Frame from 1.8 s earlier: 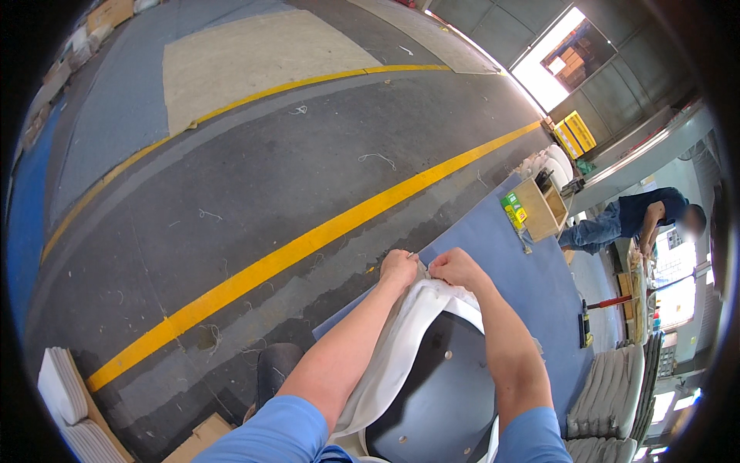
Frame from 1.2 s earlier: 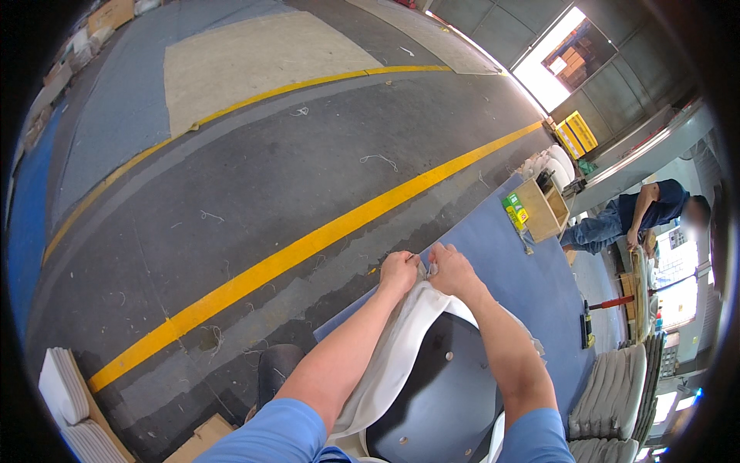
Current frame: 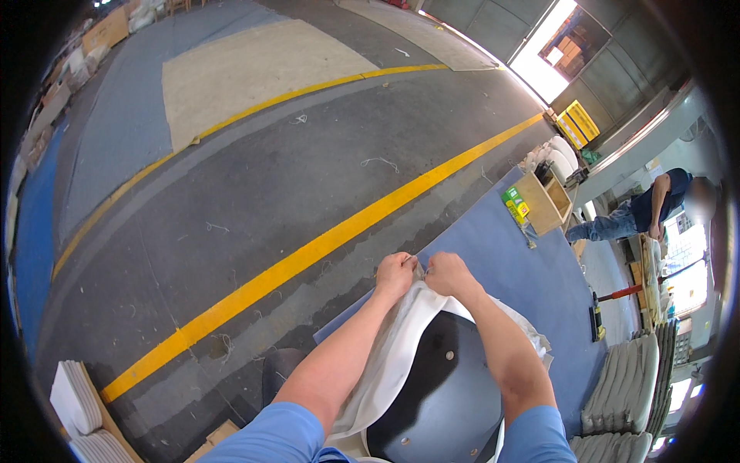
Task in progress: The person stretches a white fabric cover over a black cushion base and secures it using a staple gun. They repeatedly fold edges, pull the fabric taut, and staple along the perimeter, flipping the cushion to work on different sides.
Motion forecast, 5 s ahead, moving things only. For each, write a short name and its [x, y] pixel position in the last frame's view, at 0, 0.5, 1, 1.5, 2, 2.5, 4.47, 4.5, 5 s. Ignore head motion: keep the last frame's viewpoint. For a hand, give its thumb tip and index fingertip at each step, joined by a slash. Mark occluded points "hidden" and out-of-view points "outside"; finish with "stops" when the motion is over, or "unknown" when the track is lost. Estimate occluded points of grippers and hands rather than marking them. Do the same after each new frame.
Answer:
black seat cushion with white fabric cover: [437, 381] [437, 385] [435, 386] [439, 385] [441, 385] [450, 378] [448, 367] stops
left hand: [417, 257]/[413, 265] [430, 278]/[420, 276] [416, 281]/[411, 278] [412, 282]/[412, 278] [418, 283]/[417, 278] [422, 296]/[423, 288] [419, 310]/[422, 302] stops
right hand: [429, 276]/[430, 271] [426, 277]/[426, 278] [427, 277]/[427, 272] [427, 277]/[426, 275] [430, 281]/[428, 278] [437, 291]/[433, 286] [443, 303]/[441, 295] [444, 303]/[441, 295] [445, 303]/[435, 292]

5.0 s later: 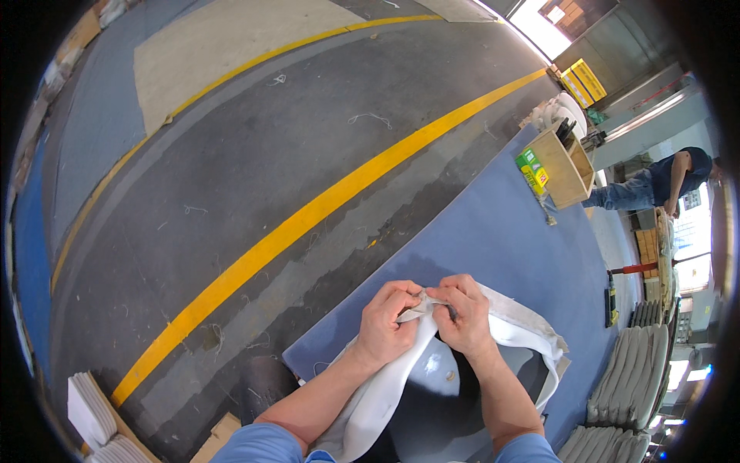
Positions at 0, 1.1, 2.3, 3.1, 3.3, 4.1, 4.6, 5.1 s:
silver pneumatic staple gun: [534, 437] [534, 437] [534, 437] [534, 437] [534, 437] [528, 429] [583, 399] [468, 320]
left hand: [411, 312]/[416, 301] [416, 312]/[418, 301] [414, 283]/[416, 287] [406, 263]/[403, 272] [413, 267]/[417, 267] [427, 285]/[428, 274] [431, 287]/[431, 272] [438, 285]/[433, 267]
right hand: [444, 304]/[432, 291] [441, 306]/[432, 296] [436, 304]/[435, 310] [418, 301]/[418, 297] [421, 303]/[419, 296] [520, 435]/[529, 433] [576, 388]/[582, 378] [450, 313]/[458, 294]

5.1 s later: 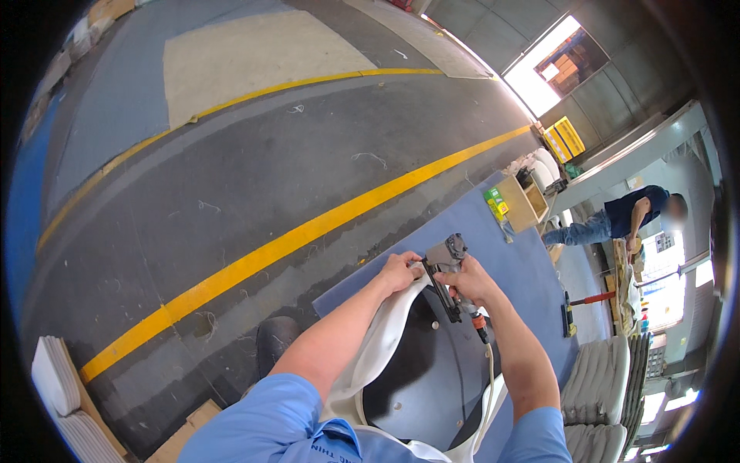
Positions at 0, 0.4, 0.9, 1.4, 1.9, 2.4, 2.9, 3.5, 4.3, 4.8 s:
black seat cushion with white fabric cover: [421, 365] [422, 364] [424, 367] [424, 367] [419, 359] [428, 357] [515, 326] [516, 347] [542, 365] [539, 364]
silver pneumatic staple gun: [447, 272] [444, 274] [450, 275] [525, 422] [490, 456] stops
left hand: [424, 270]/[421, 260] [424, 273]/[420, 260] [422, 271]/[420, 259] [416, 263]/[397, 256] [370, 292]/[359, 293] [396, 284]/[372, 272] [390, 293]/[392, 234] [552, 351]/[624, 301] [548, 330]/[596, 292] [544, 303]/[601, 306]
right hand: [435, 277]/[440, 267] [433, 281]/[436, 269] [434, 284]/[443, 265] [508, 425]/[531, 412] [492, 418]/[498, 410] [489, 377]/[484, 379] [554, 363]/[557, 350] [545, 355]/[552, 348] [607, 327]/[578, 336] [578, 344]/[541, 350]

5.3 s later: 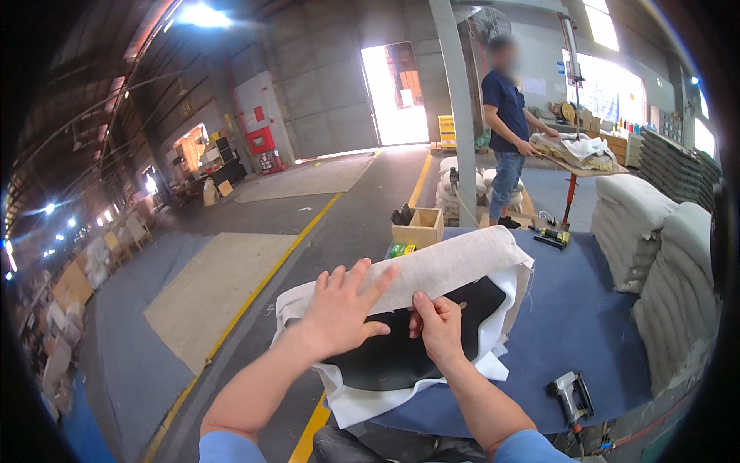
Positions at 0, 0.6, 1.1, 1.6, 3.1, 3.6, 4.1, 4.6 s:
black seat cushion with white fabric cover: [405, 322] [426, 321] [391, 315] [389, 325] [352, 327] [471, 388] [469, 377] [393, 385]
silver pneumatic staple gun: [571, 397] [571, 397] [568, 392] [460, 334] [542, 398] stops
left hand: [375, 313]/[394, 267] [386, 286]/[390, 253] [385, 281]/[377, 248] [388, 286]/[381, 250] [330, 317]/[307, 295] [442, 376]/[439, 356] [399, 381]/[401, 386] [355, 410]/[357, 412]
right hand: [418, 292]/[411, 310] [432, 308]/[423, 305] [563, 398]/[572, 384] [454, 354]/[457, 309] [523, 380]/[528, 347] [569, 319]/[537, 325] [563, 348]/[566, 339] [435, 346]/[448, 321]

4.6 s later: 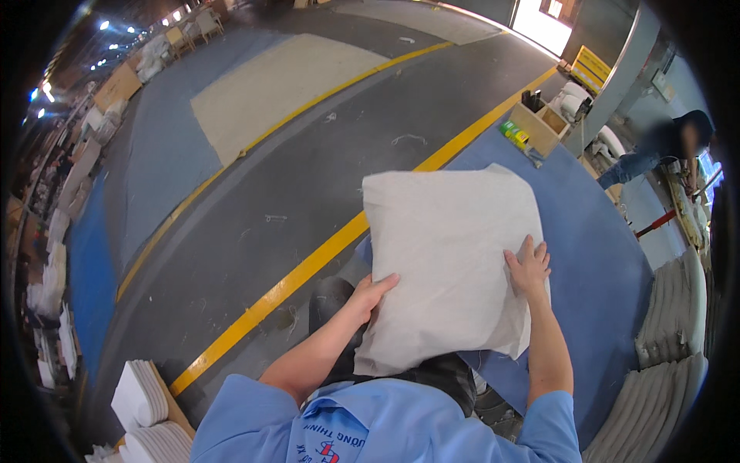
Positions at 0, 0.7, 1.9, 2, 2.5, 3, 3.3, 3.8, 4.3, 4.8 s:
black seat cushion with white fabric cover: [449, 266] [461, 261] [458, 257] [460, 258] [461, 256] [448, 258] [436, 245] [457, 259] [449, 266] [433, 250]
left hand: [399, 275]/[395, 274] [379, 252]/[379, 252] [345, 235]/[353, 229] [354, 230]/[369, 229] [358, 233]/[359, 235] [362, 249]/[361, 259] [369, 258]/[375, 268] [363, 254]/[369, 257] [365, 248]/[371, 256] [370, 253]/[379, 256]
right hand: [508, 254]/[533, 238] [398, 350]/[397, 342] [388, 337]/[373, 305] [393, 338]/[375, 307] [383, 344]/[370, 313] [504, 264]/[518, 227] [425, 270]/[436, 222] [365, 245]/[370, 229] [519, 259]/[527, 230] [400, 316]/[406, 266]

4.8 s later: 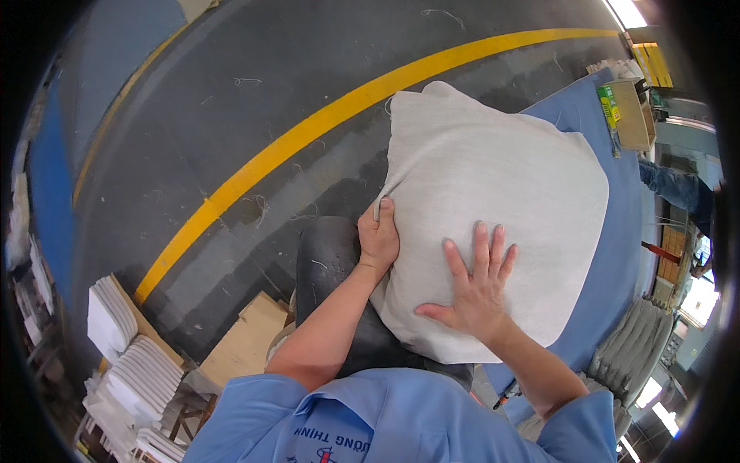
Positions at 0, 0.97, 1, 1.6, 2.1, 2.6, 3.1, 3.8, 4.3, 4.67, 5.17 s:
black seat cushion with white fabric cover: [486, 226] [491, 236] [494, 236] [485, 209] [497, 232] [487, 234] [485, 238] [491, 238] [488, 218] [490, 227] [492, 239]
left hand: [387, 195]/[395, 192] [374, 185]/[385, 192] [374, 188]/[386, 194] [381, 203]/[398, 218] [371, 183]/[389, 186] [360, 173]/[376, 173] [371, 179]/[388, 184] [377, 178]/[396, 185] [381, 190]/[403, 207] [374, 181]/[395, 192] [399, 209]/[390, 212]
right hand: [421, 307]/[446, 242] [548, 259]/[581, 225] [544, 260]/[579, 226] [430, 210]/[443, 151] [387, 169]/[395, 154] [537, 278]/[564, 248] [400, 297]/[408, 247] [544, 278]/[575, 240] [413, 267]/[437, 202] [401, 249]/[403, 192] [399, 238]/[400, 185]

